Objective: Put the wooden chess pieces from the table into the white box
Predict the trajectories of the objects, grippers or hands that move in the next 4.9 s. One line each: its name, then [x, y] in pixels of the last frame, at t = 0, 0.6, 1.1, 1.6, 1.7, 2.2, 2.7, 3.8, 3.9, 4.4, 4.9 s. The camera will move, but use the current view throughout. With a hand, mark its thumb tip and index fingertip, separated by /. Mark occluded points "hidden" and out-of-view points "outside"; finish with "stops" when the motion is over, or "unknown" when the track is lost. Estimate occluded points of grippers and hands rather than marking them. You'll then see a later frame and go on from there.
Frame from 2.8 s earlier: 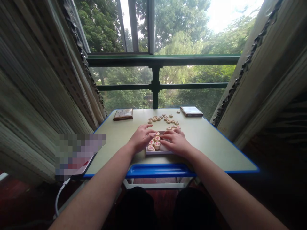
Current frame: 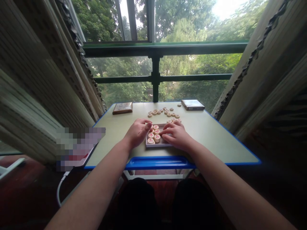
left hand: [151, 123]/[153, 131] [155, 128]/[156, 133] [156, 128]/[156, 132] [156, 128]/[156, 131] [155, 128]/[156, 131] [156, 129]/[157, 136] [155, 129]/[157, 136] [152, 126]/[155, 131] [152, 126]/[155, 131] [153, 127]/[156, 134] [152, 132]/[154, 132]
right hand: [162, 134]/[159, 135] [162, 135]/[158, 135] [162, 135]/[158, 135] [163, 135]/[158, 132] [163, 134]/[158, 132] [162, 140]/[162, 145] [159, 145]/[159, 146] stops

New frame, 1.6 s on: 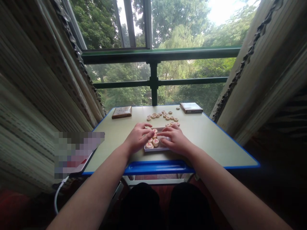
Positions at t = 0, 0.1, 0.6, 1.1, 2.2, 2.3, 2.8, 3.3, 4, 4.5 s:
left hand: [154, 132]/[155, 135] [153, 132]/[155, 135] [154, 133]/[155, 140] [153, 133]/[155, 140] [150, 131]/[153, 135] [151, 131]/[153, 136] [151, 131]/[155, 138] [150, 136]/[153, 136] stops
right hand: [161, 139]/[156, 136] [161, 138]/[156, 136] [160, 144]/[161, 149] [158, 149]/[157, 151] [158, 150]/[156, 150] [158, 150]/[156, 150] [158, 150]/[156, 150] [157, 151]/[156, 149] [157, 152]/[154, 148] [156, 153]/[157, 151]

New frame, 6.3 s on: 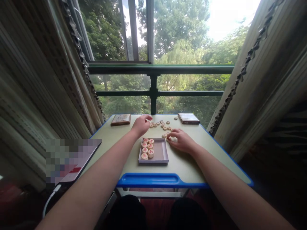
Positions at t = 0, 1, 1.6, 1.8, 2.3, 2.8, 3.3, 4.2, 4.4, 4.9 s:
round wooden chess piece: [169, 139] [166, 136] [163, 131] [161, 128] [161, 129] [164, 132] [164, 131] [165, 133] [165, 132] [157, 154]
round wooden chess piece: [169, 138] [169, 138] [169, 138] [169, 138] [165, 133] [166, 133] [166, 133] [166, 135] [166, 135] [157, 156]
left hand: [148, 123]/[152, 121] [163, 135]/[164, 132] [163, 133]/[163, 130] [161, 133]/[159, 130] [162, 132]/[162, 128] [164, 136]/[163, 132] [163, 133]/[161, 129] [165, 135]/[164, 133] [165, 135]/[164, 134] [151, 120]/[151, 123]
right hand: [168, 139]/[167, 138] [166, 139]/[166, 136] [166, 132]/[165, 129] [169, 133]/[168, 132] [163, 136]/[165, 131] [163, 135]/[168, 132] [163, 136]/[168, 132] [164, 137]/[162, 132] [165, 137]/[162, 132] [159, 157]/[157, 155]

